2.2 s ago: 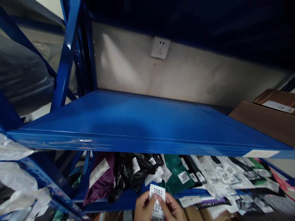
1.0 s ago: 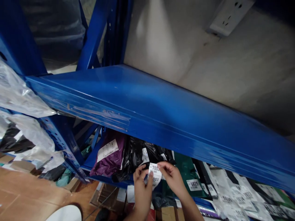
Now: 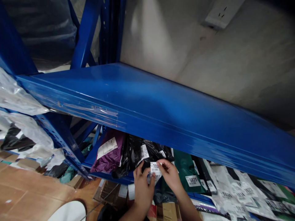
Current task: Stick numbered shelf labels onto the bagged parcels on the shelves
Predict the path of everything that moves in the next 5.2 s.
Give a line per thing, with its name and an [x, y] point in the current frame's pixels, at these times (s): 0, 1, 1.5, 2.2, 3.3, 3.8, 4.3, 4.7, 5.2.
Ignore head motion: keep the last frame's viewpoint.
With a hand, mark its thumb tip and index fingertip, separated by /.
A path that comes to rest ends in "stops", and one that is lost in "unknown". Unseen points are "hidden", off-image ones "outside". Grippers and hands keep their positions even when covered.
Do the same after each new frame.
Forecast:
strip of numbered labels: [156, 176] [157, 176] [155, 181] [149, 198] [139, 183] [142, 178] [142, 179] [144, 192] [133, 185]
label 7002: [155, 166] [158, 167] [157, 166] [151, 162] hidden hidden hidden hidden [153, 159]
label 7003: [157, 176] [156, 177] [156, 177] [150, 184] [137, 169] [136, 159] [134, 157] [136, 156] hidden
label 7004: hidden hidden hidden [149, 201] [139, 180] [139, 168] [138, 164] [144, 186] [133, 176]
label 7006: hidden hidden hidden hidden hidden [142, 177] [140, 173] [144, 200] [133, 188]
left hand: [152, 173]/[153, 169] [158, 178]/[157, 167] [151, 170]/[154, 172] [157, 188]/[153, 189] [137, 167]/[137, 166] [133, 154]/[138, 157] [136, 157]/[139, 161] [141, 178]/[143, 182] [131, 176]/[133, 180]
right hand: [157, 162]/[156, 164] [157, 161]/[158, 164] [159, 161]/[157, 164] [155, 159]/[151, 161] [140, 154]/[133, 155] [137, 154]/[135, 155] [135, 152]/[135, 154] [137, 151]/[136, 150] [130, 162]/[130, 165]

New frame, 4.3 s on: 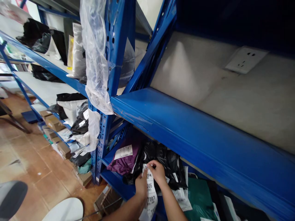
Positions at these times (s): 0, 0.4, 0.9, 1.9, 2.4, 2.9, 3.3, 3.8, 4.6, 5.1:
strip of numbered labels: [151, 192] [151, 207] [141, 195] hidden hidden hidden [128, 209] [134, 199] [133, 207] [134, 194]
label 7004: [149, 176] [152, 201] [142, 185] [138, 181] hidden hidden hidden hidden hidden hidden
label 7006: [150, 186] [150, 216] [141, 199] hidden hidden hidden [129, 204] [135, 181] [136, 178] hidden
label 7007: [151, 199] hidden hidden hidden hidden hidden hidden [136, 191] [137, 194] [136, 190]
left hand: [149, 168]/[150, 173] [150, 190]/[150, 198] [141, 185]/[141, 191] unknown
right hand: [148, 164]/[148, 165] [150, 163]/[149, 162] [142, 171]/[141, 173] [140, 170]/[137, 173] [140, 171]/[139, 176] [140, 174]/[140, 178] [141, 177]/[137, 176] [137, 177]/[135, 178] [139, 173]/[137, 177] [136, 172]/[135, 173]

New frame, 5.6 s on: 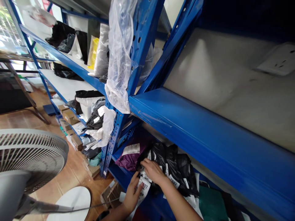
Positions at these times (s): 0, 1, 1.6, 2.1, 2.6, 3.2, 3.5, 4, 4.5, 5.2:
strip of numbered labels: [143, 189] [140, 191] [139, 191] [140, 194] [139, 194] [138, 191] [130, 192] [143, 186] [145, 191] [133, 192]
label 7008: hidden [143, 179] [143, 177] [141, 179] [141, 176] [141, 174] [134, 182] [144, 171] [143, 168] [143, 166]
label 7005: hidden hidden hidden [140, 188] [139, 185] [139, 182] [130, 194] [143, 180] [144, 177] [136, 186]
left hand: [142, 181]/[143, 177] [138, 168]/[141, 173] [140, 169]/[141, 174] [137, 170]/[138, 172] [137, 168]/[138, 174] [138, 174]/[136, 181] [131, 181]/[131, 185] [144, 170]/[141, 177] [145, 167]/[143, 175] [131, 185]/[131, 192]
right hand: [147, 167]/[140, 164] [144, 167]/[143, 167] [144, 168]/[142, 167] [142, 174]/[143, 171] [146, 165]/[143, 164] [150, 163]/[144, 164] [147, 160]/[139, 156] [145, 167]/[144, 167] [147, 165]/[145, 168] [145, 166]/[141, 167]

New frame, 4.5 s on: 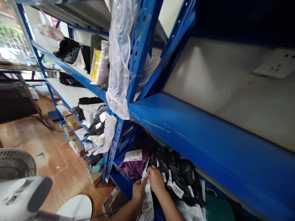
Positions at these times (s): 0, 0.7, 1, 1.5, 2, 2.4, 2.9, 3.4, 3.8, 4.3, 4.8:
strip of numbered labels: [147, 200] [135, 200] [135, 196] [134, 199] [135, 190] [134, 196] [131, 199] [133, 195] [135, 180] [137, 176] [134, 197]
label 7005: [147, 185] [138, 195] [137, 188] [135, 189] [134, 180] [141, 166] [140, 163] [149, 169] [153, 169] [155, 170] [156, 170]
purple bagged parcel: [134, 161] [134, 161] [134, 161] [134, 161] [134, 161] [134, 161] [134, 161] [134, 160] [134, 156] [135, 154] [136, 158]
left hand: [147, 174]/[145, 182] [133, 193]/[133, 201] [133, 188]/[134, 188] [133, 188]/[132, 196] [132, 181]/[132, 186] [125, 178]/[125, 192] [130, 183]/[129, 177] [133, 178]/[134, 176] [135, 168]/[133, 170] [135, 163]/[132, 164] [135, 180]/[134, 174]
right hand: [149, 172]/[147, 174] [147, 172]/[143, 174] [140, 180]/[137, 178] [136, 189]/[136, 189] [138, 176]/[135, 176] [144, 164]/[143, 162] [143, 160]/[143, 160] [152, 164]/[152, 166] [157, 166]/[157, 167] [159, 167]/[158, 169] [166, 165]/[158, 168]

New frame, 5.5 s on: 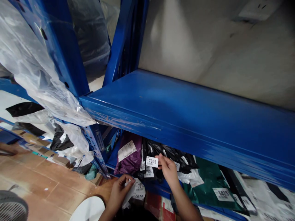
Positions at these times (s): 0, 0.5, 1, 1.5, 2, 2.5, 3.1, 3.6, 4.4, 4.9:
strip of numbered labels: [137, 192] [135, 187] [122, 190] [125, 191] [124, 187] [124, 186] [120, 187] [117, 185] stops
label 7005: [152, 162] [158, 177] [155, 199] [132, 203] [143, 188] [140, 196] [139, 186] [142, 185] [143, 185] [142, 187]
purple bagged parcel: [129, 155] [129, 155] [127, 150] [128, 150] [126, 149] [128, 149] [121, 148] stops
black bagged parcel: [144, 152] [144, 152] [144, 152] [139, 157] [138, 156] [138, 159] [130, 151] [127, 149] stops
black parcel with white shipping label: hidden hidden [146, 160] [146, 160] [146, 160] [146, 160] [140, 156] stops
left hand: [133, 179]/[132, 183] [128, 175]/[129, 179] [130, 161]/[128, 165] [133, 162]/[130, 167] [134, 160]/[132, 163] [135, 158]/[128, 164] [129, 158]/[126, 161] [127, 159]/[125, 161] [128, 159]/[127, 161] [127, 159]/[127, 161]
right hand: [160, 154]/[154, 157] [161, 160]/[159, 169] [149, 176]/[149, 185] [133, 187]/[135, 163] [146, 173]/[145, 169] [140, 181]/[143, 168] [142, 166]/[140, 173] [143, 166]/[142, 171] stops

